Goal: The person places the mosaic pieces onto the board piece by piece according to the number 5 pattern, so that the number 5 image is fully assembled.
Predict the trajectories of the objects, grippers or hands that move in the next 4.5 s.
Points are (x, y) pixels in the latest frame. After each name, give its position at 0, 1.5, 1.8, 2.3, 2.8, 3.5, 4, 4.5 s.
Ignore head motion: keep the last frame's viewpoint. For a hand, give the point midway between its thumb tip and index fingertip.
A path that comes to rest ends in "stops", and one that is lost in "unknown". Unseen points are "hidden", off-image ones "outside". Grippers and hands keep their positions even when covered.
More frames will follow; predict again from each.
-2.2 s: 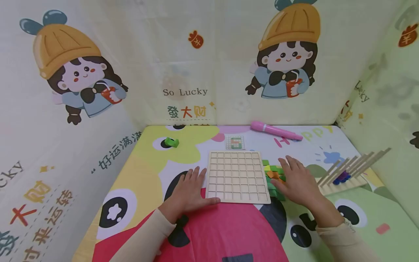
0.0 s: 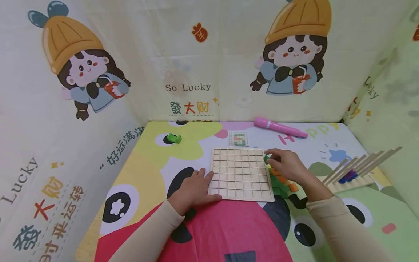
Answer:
dark green rounded mosaic tile: (266, 158) (230, 157) stops
right hand: (267, 159) (231, 158) (230, 157) (234, 152) (267, 152) (277, 177) (276, 171) (271, 163)

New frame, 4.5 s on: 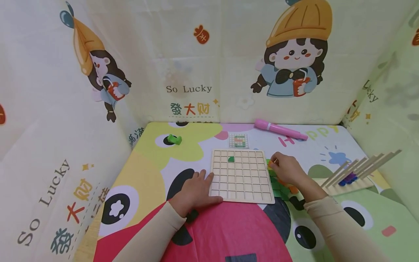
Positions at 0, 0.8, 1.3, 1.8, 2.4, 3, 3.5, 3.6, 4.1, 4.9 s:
orange square mosaic tile: (272, 163) (241, 165) (230, 165) stops
right hand: (271, 165) (242, 163) (232, 164) (232, 165) (232, 166) (263, 160) (280, 174) (280, 175) stops

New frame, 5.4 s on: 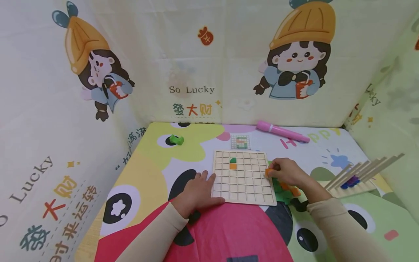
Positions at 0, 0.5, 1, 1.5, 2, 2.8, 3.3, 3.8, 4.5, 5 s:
orange square mosaic tile: (268, 172) (247, 171) (233, 171) stops
orange square mosaic tile: (285, 186) (285, 186) (285, 186) (285, 186) (285, 186) (285, 186) (286, 185) (286, 185) (269, 175) (249, 172)
right hand: (270, 173) (248, 172) (235, 173) (234, 173) (233, 174) (282, 182) (287, 191) (288, 190) (270, 178) (249, 173)

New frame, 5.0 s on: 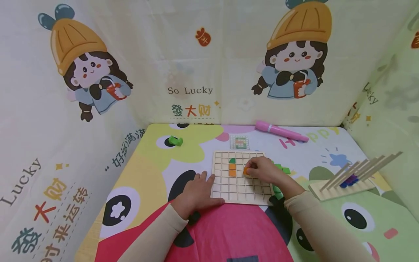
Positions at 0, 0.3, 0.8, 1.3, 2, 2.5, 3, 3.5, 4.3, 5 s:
orange square mosaic tile: (295, 191) (295, 191) (295, 191) (295, 191) (295, 191) (295, 191) (299, 190) (294, 189) (260, 173) (248, 173)
right hand: (247, 172) (241, 172) (240, 174) (240, 174) (268, 179) (294, 194) (297, 197) (294, 192) (260, 173) (248, 174)

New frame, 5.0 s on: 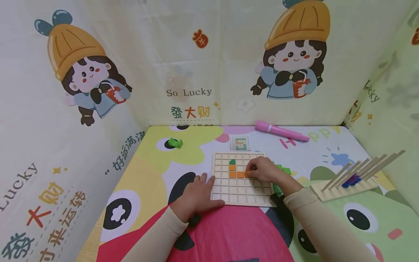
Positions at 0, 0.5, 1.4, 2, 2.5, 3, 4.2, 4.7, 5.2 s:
light green square mosaic tile: hidden hidden hidden (271, 164) (271, 165) (271, 165) (239, 161) stops
right hand: (248, 174) (248, 175) (266, 162) (273, 164) (273, 166) (274, 165) (241, 161) stops

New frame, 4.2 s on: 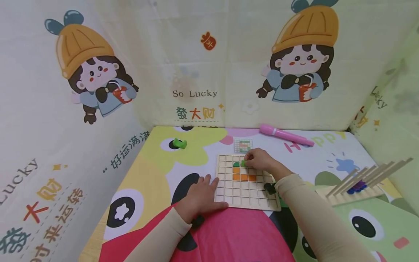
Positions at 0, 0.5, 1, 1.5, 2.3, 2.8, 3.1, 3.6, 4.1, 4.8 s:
light green square mosaic tile: hidden hidden hidden hidden (284, 171) (284, 171) (282, 169) (269, 165) (253, 163) (251, 164)
right hand: (246, 164) (245, 164) (246, 162) (268, 162) (286, 173) (287, 172) (285, 169) (271, 165) (255, 164) (253, 164)

